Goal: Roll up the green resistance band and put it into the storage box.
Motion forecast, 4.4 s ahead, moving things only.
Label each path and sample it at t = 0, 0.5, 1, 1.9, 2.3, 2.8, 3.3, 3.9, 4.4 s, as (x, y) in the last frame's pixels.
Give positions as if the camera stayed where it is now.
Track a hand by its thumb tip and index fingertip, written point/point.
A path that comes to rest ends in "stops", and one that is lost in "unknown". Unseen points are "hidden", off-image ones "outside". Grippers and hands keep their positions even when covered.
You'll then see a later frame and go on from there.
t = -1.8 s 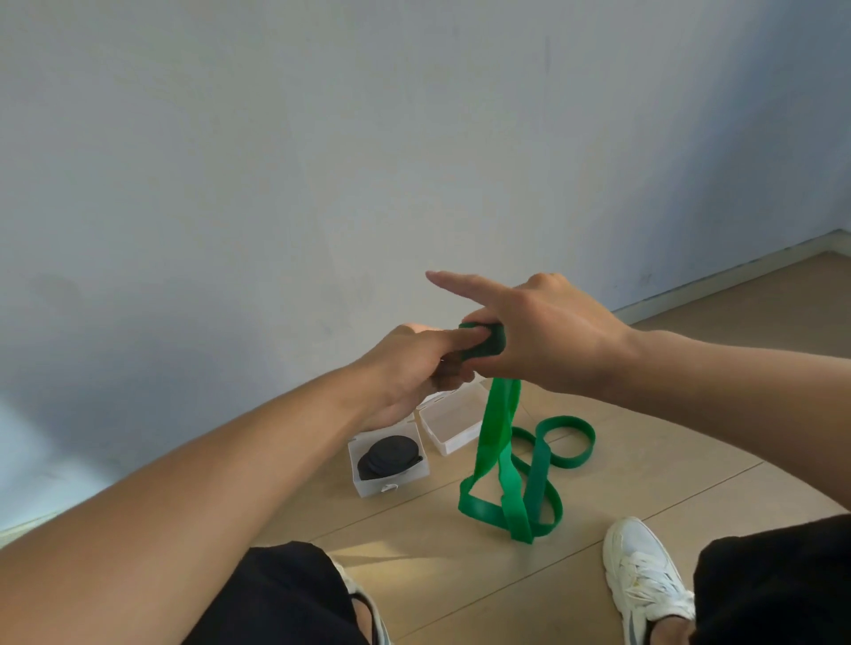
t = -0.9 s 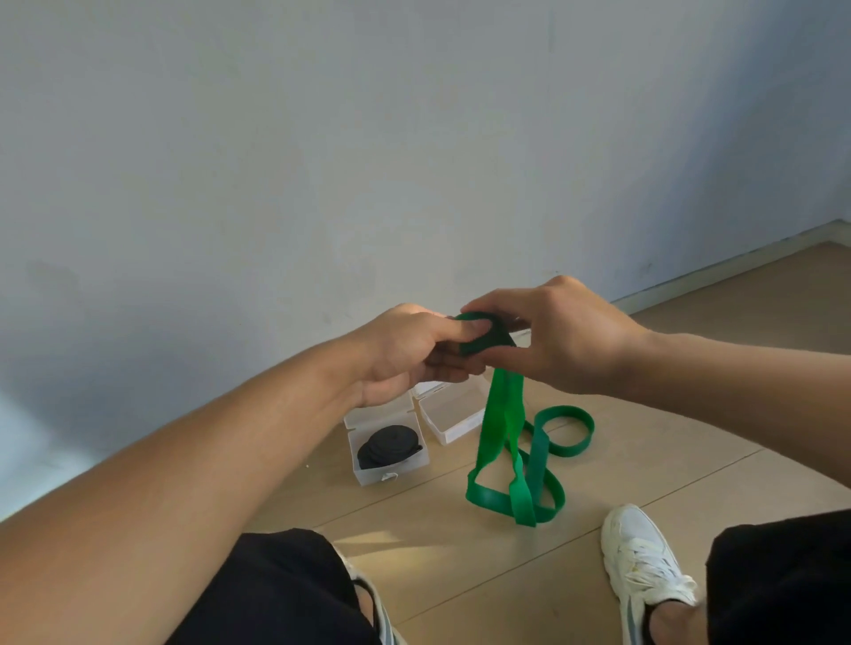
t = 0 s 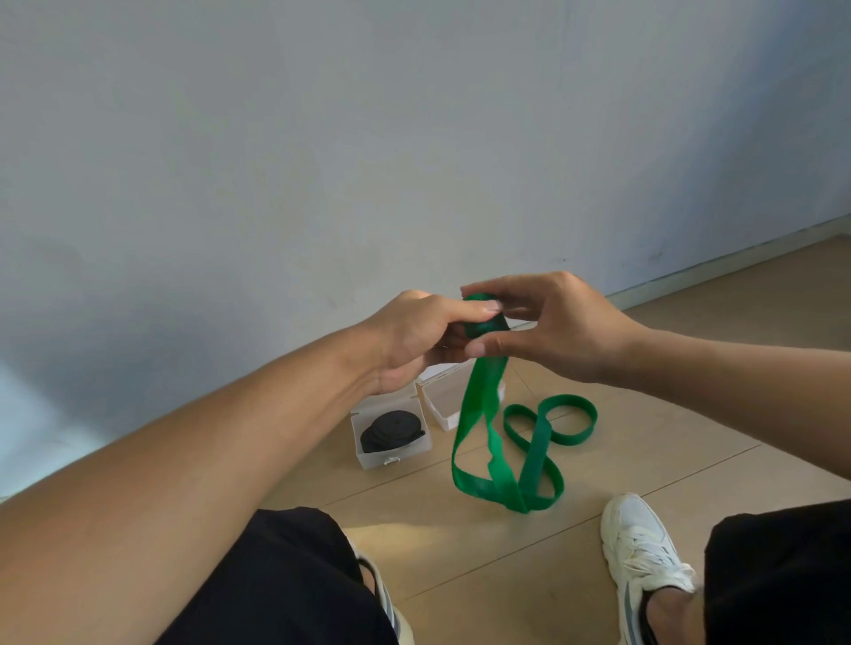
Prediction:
green resistance band: (487, 388) (505, 399) (499, 392) (519, 387) (521, 383) (517, 367) (538, 386) (515, 376) (524, 381)
left hand: (495, 311)/(499, 326) (516, 323)/(512, 343) (502, 316)/(506, 329) (507, 323)/(517, 329) (509, 313)/(520, 326) (502, 303)/(510, 321) (527, 315)/(516, 320) (496, 303)/(512, 321) (514, 310)/(500, 334)
right hand: (468, 349)/(459, 297) (474, 351)/(485, 316) (466, 357)/(457, 303) (477, 373)/(455, 296) (477, 341)/(471, 300) (472, 349)/(456, 273) (477, 332)/(469, 291) (465, 359)/(449, 295) (469, 331)/(483, 316)

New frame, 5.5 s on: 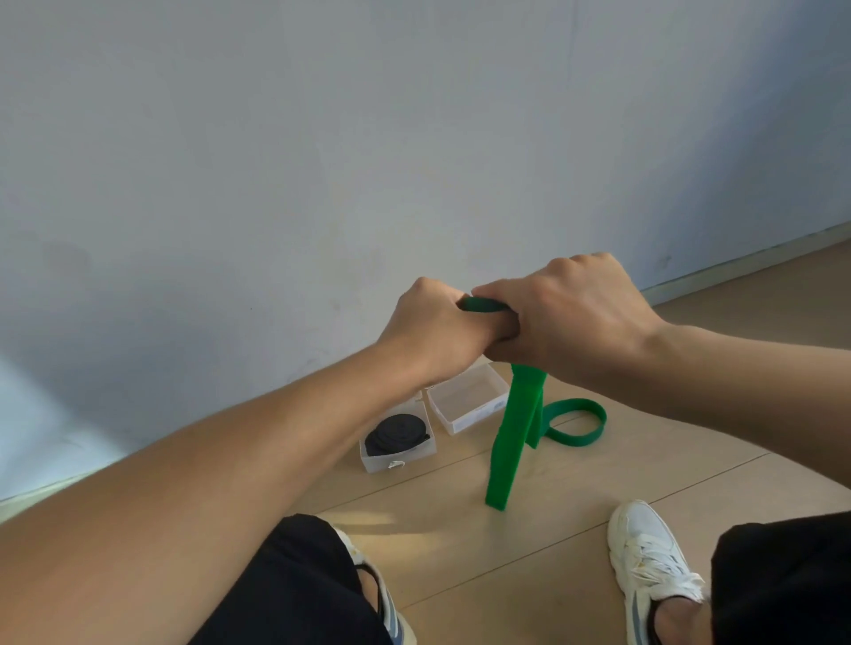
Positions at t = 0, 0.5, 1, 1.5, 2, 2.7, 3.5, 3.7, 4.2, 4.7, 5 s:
green resistance band: (524, 383) (497, 328) (508, 347) (490, 314) (511, 371) (488, 304) (473, 294) (484, 313) (508, 346) (515, 369) (514, 357)
left hand: (508, 324)/(467, 339) (491, 287)/(508, 314) (494, 293)/(484, 330) (481, 265)/(497, 317) (508, 313)/(491, 339) (474, 241)/(472, 275) (482, 258)/(476, 289) (493, 275)/(483, 305) (517, 290)/(511, 325) (517, 310)/(497, 335) (510, 305)/(502, 329)
right hand: (480, 328)/(487, 314) (466, 344)/(456, 293) (469, 354)/(473, 324) (459, 323)/(459, 305) (474, 327)/(455, 281) (527, 374)/(517, 383) (566, 382)/(562, 343) (503, 375)/(497, 303) (486, 336)/(479, 304) (490, 328)/(474, 309) (471, 346)/(462, 294)

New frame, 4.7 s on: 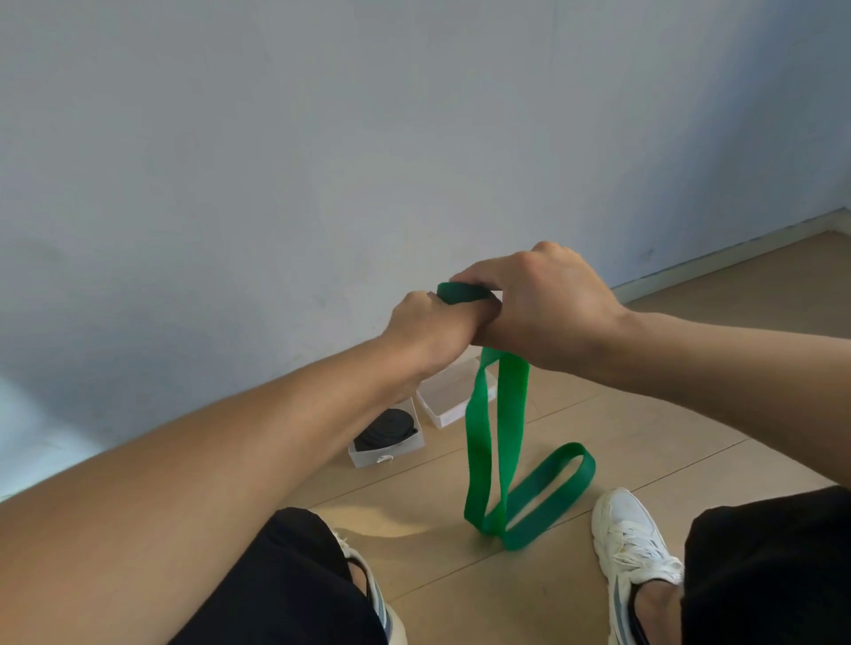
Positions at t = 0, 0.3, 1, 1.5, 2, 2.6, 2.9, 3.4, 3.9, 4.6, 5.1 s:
green resistance band: (495, 362) (493, 349) (523, 367) (504, 371) (500, 314) (479, 302) (484, 310) (481, 290) (482, 297) (482, 310) (488, 303)
left hand: (496, 303)/(477, 328) (489, 298)/(481, 322) (513, 311)/(497, 339) (506, 306)/(485, 343) (502, 292)/(498, 338) (478, 264)/(512, 326) (528, 311)/(499, 343) (484, 258)/(516, 304) (502, 282)/(505, 321) (530, 309)/(504, 337) (482, 265)/(514, 317)
right hand: (470, 321)/(454, 302) (450, 339)/(441, 288) (456, 323)/(485, 321) (452, 359)/(455, 333) (462, 327)/(475, 317) (445, 341)/(464, 327) (463, 340)/(490, 342) (442, 320)/(455, 300) (447, 328)/(452, 299) (475, 338)/(519, 340) (452, 329)/(465, 316)

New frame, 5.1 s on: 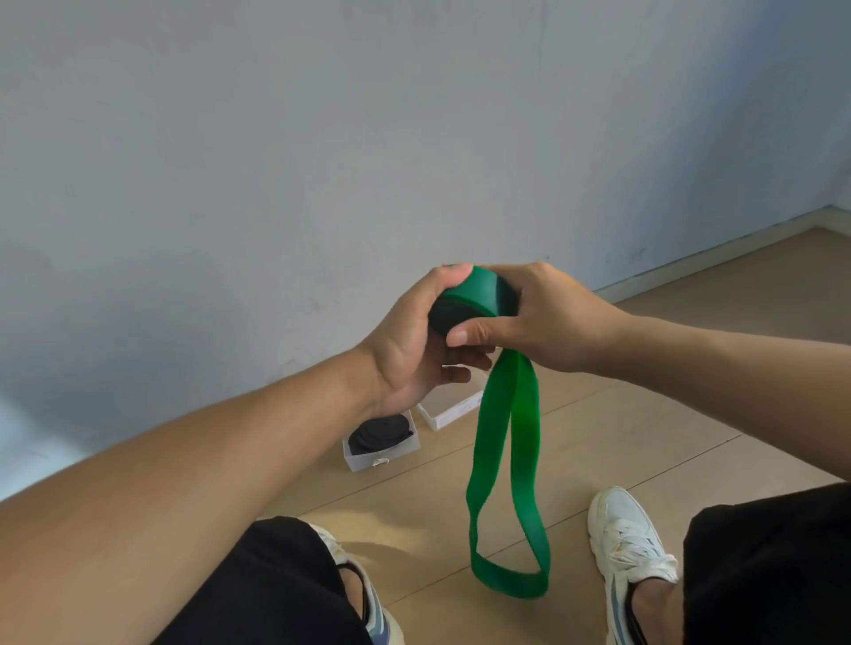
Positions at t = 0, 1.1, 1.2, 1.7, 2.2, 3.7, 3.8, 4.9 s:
green resistance band: (479, 306) (474, 321) (476, 313) (473, 279) (460, 285) (464, 294) (466, 304) (473, 318)
left hand: (472, 268)/(505, 320) (525, 323)/(489, 349) (513, 313)/(492, 348) (457, 233)/(512, 295) (439, 235)/(501, 310) (465, 271)/(502, 297) (465, 281)/(492, 307) (509, 326)/(436, 282)
right hand: (443, 333)/(457, 319) (451, 353)/(474, 334) (445, 348)/(474, 333) (449, 312)/(451, 265) (435, 309)/(451, 288) (443, 330)/(467, 319) (447, 335)/(486, 328) (457, 342)/(485, 321)

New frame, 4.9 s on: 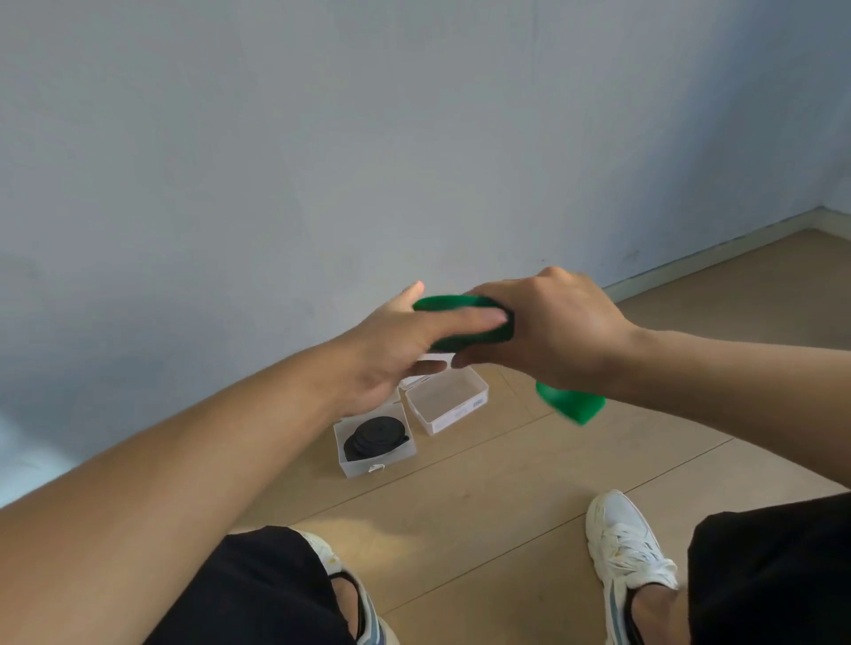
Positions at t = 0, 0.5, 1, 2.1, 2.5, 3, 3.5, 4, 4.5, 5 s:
green resistance band: (465, 323) (449, 292) (462, 344) (401, 386) (376, 335) (398, 249) (436, 319) (448, 398) (436, 365) (425, 330)
left hand: (502, 331)/(429, 286) (445, 257)/(487, 276) (470, 300)/(447, 230) (439, 356)/(423, 355) (388, 293)/(390, 309) (355, 221)/(377, 242) (430, 277)/(446, 306) (463, 381)/(452, 376) (437, 349)/(434, 350) (432, 315)/(429, 340)
right hand: (449, 348)/(478, 326) (462, 349)/(461, 308) (473, 368)/(505, 348) (579, 294)/(589, 287) (554, 315)/(533, 293) (431, 282)/(443, 262) (473, 311)/(458, 279) (499, 369)/(468, 345) (483, 344)/(461, 325) (422, 382)/(428, 295)

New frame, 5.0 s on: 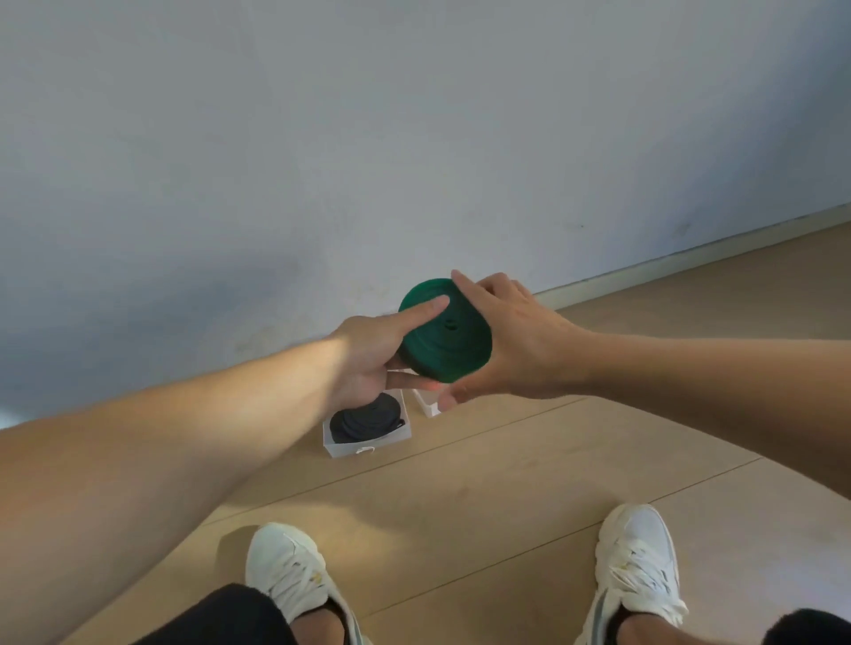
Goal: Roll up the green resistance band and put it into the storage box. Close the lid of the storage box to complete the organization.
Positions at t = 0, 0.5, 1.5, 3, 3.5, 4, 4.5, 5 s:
green resistance band: (445, 330) (467, 330) (452, 417) (454, 419) hidden hidden hidden hidden
plastic box with white labelled lid: (431, 400) (441, 355) (454, 404) (460, 404) (463, 406) (434, 359) stops
clear plastic box holding a black band: (366, 423) (366, 423) (366, 423) (366, 423) (366, 423) (366, 411) (385, 427) (387, 427)
left hand: (455, 305)/(444, 331) (432, 386)/(434, 376) (434, 458)/(432, 468) (454, 458)/(428, 451) (415, 400)/(395, 392) (374, 379)/(342, 374) (376, 452)/(360, 428) (380, 450)/(366, 428)
right hand: (435, 399)/(450, 272) (467, 365)/(476, 308) (443, 456)/(460, 405) (472, 378)/(478, 377) (473, 425)/(461, 422) (418, 372)/(420, 363) (388, 454)/(381, 408) (390, 445)/(382, 416)

